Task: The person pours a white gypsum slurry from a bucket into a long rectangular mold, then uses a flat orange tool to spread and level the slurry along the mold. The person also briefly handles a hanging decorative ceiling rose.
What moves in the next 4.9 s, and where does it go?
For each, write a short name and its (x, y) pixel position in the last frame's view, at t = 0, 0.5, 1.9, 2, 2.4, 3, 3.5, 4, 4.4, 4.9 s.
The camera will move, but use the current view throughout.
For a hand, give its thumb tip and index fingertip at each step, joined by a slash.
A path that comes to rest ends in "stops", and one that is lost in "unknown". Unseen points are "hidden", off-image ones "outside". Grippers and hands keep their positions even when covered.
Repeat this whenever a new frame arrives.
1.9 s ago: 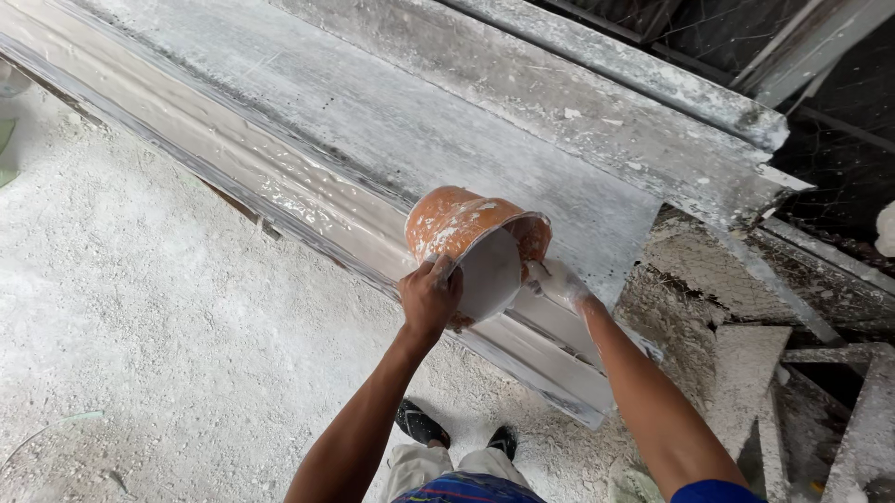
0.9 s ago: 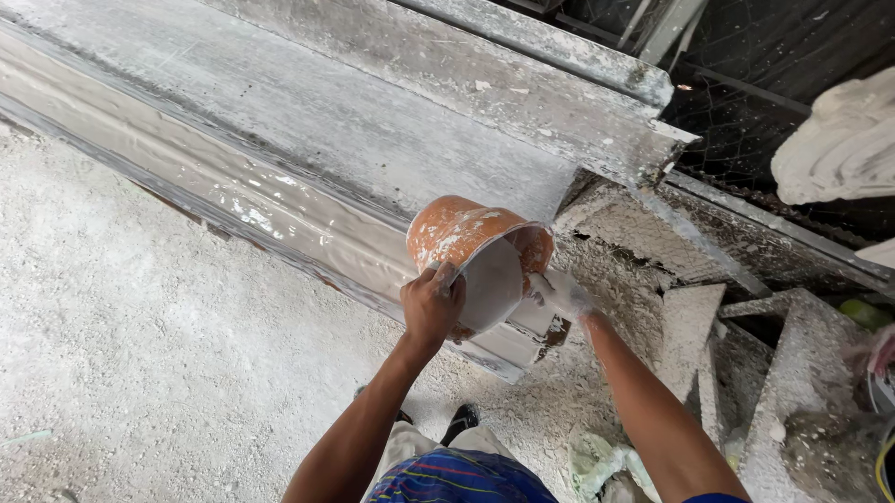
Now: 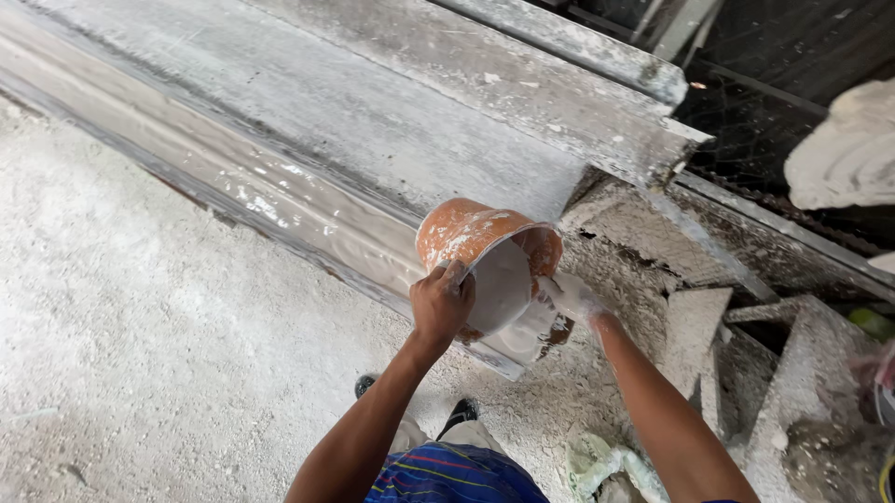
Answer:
orange plastic bucket: (488, 263) (371, 215) (61, 41) (49, 30) outside outside outside outside outside outside
left hand: (468, 272)/(461, 275) (338, 228)/(331, 225) outside outside outside outside outside outside outside outside
right hand: (539, 278)/(538, 292) (435, 225)/(438, 243) (162, 95)/(169, 105) (147, 88)/(153, 95) (103, 55)/(103, 58) (25, 6)/(34, 10) outside outside outside outside

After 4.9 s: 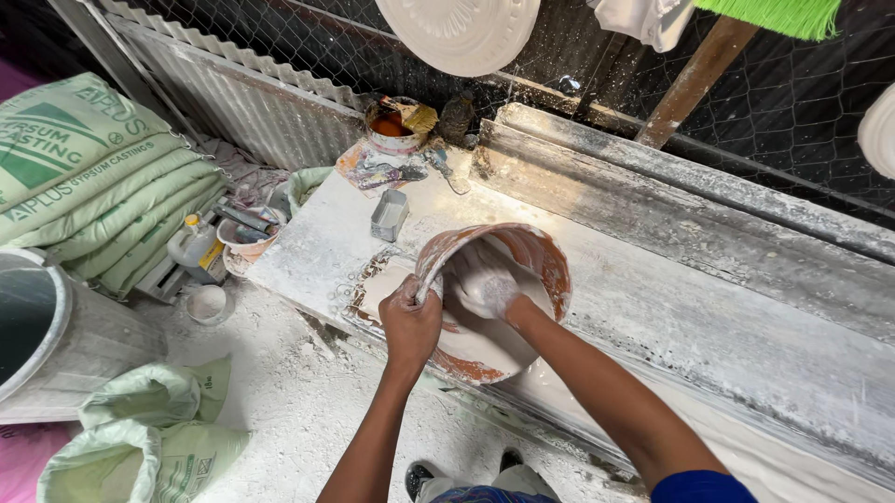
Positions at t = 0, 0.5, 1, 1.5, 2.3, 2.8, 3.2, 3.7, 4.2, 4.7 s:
orange plastic bucket: (492, 299) (493, 298) (507, 302) (519, 271) (477, 292) (343, 283) (270, 341) (255, 360) (281, 327) (374, 249)
left hand: (429, 290)/(433, 285) (436, 294)/(442, 295) (458, 301)/(462, 296) (499, 307)/(499, 293) (446, 311)/(448, 304) (291, 332)/(299, 339) (221, 408)/(229, 414) (206, 426)/(214, 430) (232, 388)/(239, 392) (340, 259)/(335, 247)
right hand: (452, 283)/(458, 261) (445, 320)/(450, 306) (450, 322)/(455, 317) (492, 293)/(496, 298) (544, 314)/(533, 312) (522, 322)/(525, 332) (446, 291)/(444, 305) (392, 267)/(384, 272) (434, 295)/(433, 289) (433, 256)/(430, 245)

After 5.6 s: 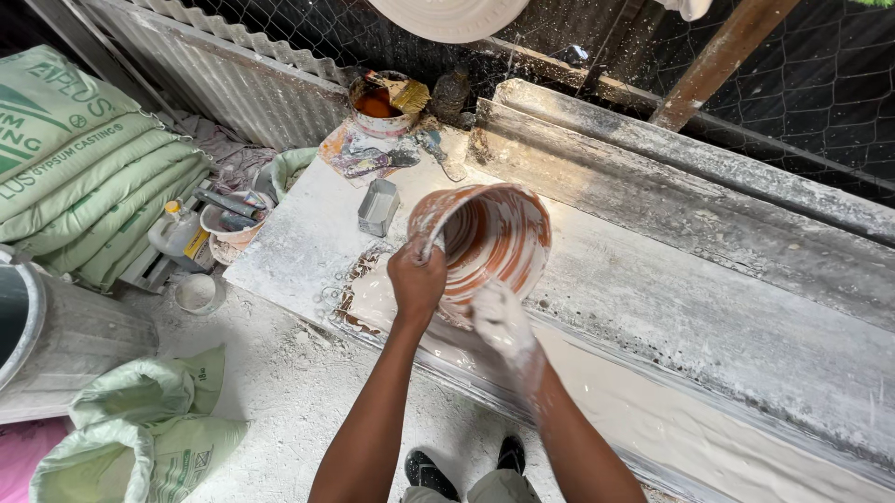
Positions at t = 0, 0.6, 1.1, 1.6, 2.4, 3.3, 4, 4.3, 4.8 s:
orange plastic bucket: (480, 251) (486, 282) (476, 314) (481, 279) (431, 277) (473, 275) (383, 228) (275, 230) (257, 192)
left hand: (432, 246)/(433, 242) (430, 288)/(432, 290) (409, 301)/(411, 298) (433, 305)/(435, 305) (385, 294)/(388, 299) (441, 284)/(442, 274) (318, 277)/(324, 279) (245, 302)/(229, 300) (249, 247)/(241, 250)
right hand: (493, 279)/(503, 298) (507, 268)/(494, 259) (472, 282)/(470, 278) (437, 287)/(427, 287) (533, 284)/(525, 294) (475, 292)/(488, 250) (491, 291)/(487, 303) (455, 287)/(455, 299) (505, 286)/(489, 297)

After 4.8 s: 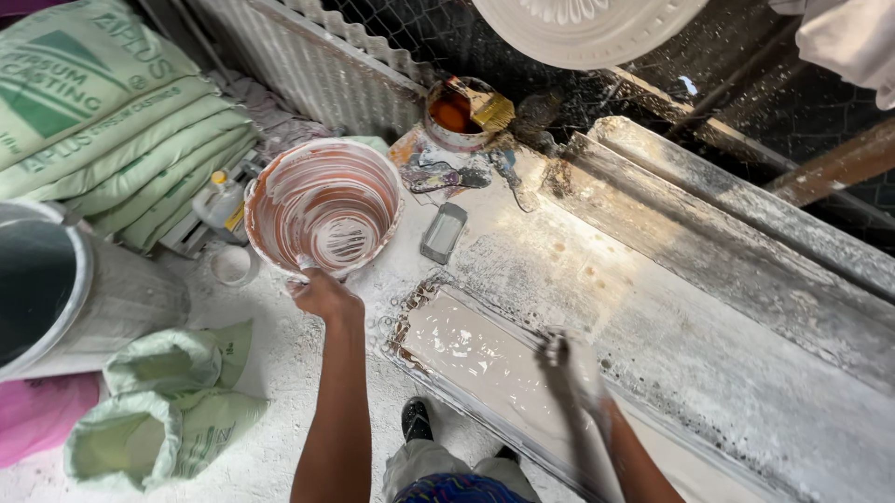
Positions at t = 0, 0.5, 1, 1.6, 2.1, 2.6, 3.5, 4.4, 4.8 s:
flat orange scraper: (415, 155) (415, 155) (415, 155) (392, 149) (380, 163) (404, 157) (404, 179) (357, 387) (363, 374)
left hand: (306, 259)/(297, 259) (442, 224)/(442, 223) (411, 168)/(401, 182) (398, 157)/(382, 168) (371, 162)/(352, 168) (377, 137)/(359, 139) (371, 184)/(362, 141) (331, 393)/(324, 378) (353, 382)/(343, 375)
right hand: (568, 335)/(547, 341) (637, 368)/(625, 372) (651, 359)/(631, 352) (638, 351)/(620, 346) (640, 352)/(622, 352) (641, 355)/(623, 353) (574, 336)/(571, 334) (502, 356)/(496, 353) (521, 357)/(514, 353)

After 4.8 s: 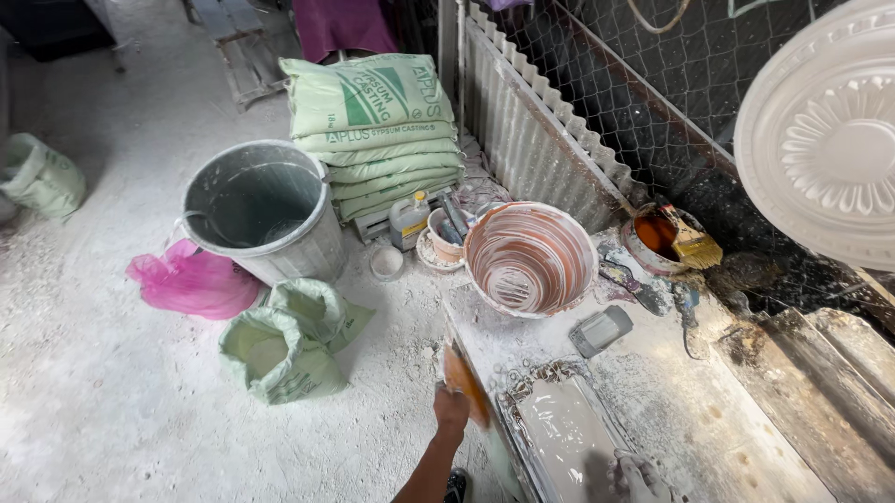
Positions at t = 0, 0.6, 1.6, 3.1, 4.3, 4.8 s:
flat orange scraper: (466, 386) (447, 395) (447, 408) (447, 389) (546, 402) (553, 411)
left hand: (455, 388)/(447, 378) (424, 406)/(423, 396) (431, 402)/(432, 383) (437, 388)/(439, 371) (571, 419)/(568, 408) (569, 419)/(568, 412)
right hand: (623, 449)/(616, 443) (643, 476)/(634, 469) (574, 444)/(579, 429) (532, 400)/(523, 377) (546, 472)/(549, 448) (543, 447)/(548, 429)

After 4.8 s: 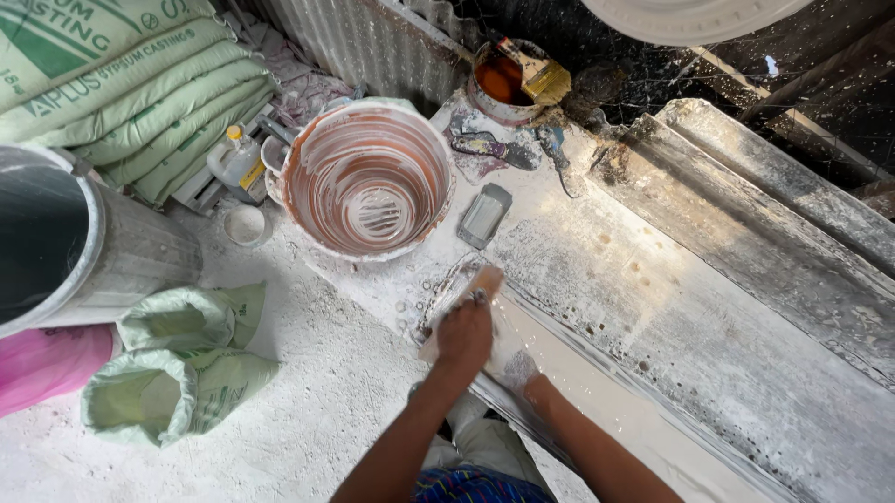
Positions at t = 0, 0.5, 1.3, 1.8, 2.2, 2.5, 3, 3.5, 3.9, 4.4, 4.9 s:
flat orange scraper: (463, 312) (378, 304) (476, 315) (477, 319) (481, 321) (483, 316) (489, 320) (508, 345) (551, 375) (643, 460) outside
left hand: (479, 312)/(477, 304) (372, 333)/(367, 323) (505, 325)/(501, 301) (504, 338)/(499, 297) (506, 331)/(501, 297) (510, 328)/(500, 301) (511, 329)/(503, 302) (533, 354)/(524, 328) (576, 390)/(565, 360) (667, 480)/(659, 474) outside/(734, 502)
right hand: (468, 337)/(467, 318) (437, 301)/(436, 285) (485, 329)/(484, 308) (471, 325)/(472, 317) (474, 323)/(477, 321) (481, 315)/(480, 309) (478, 321)/(488, 312) (490, 353)/(494, 337) (523, 378)/(523, 360) (597, 436)/(594, 415) (672, 498)/(660, 481)

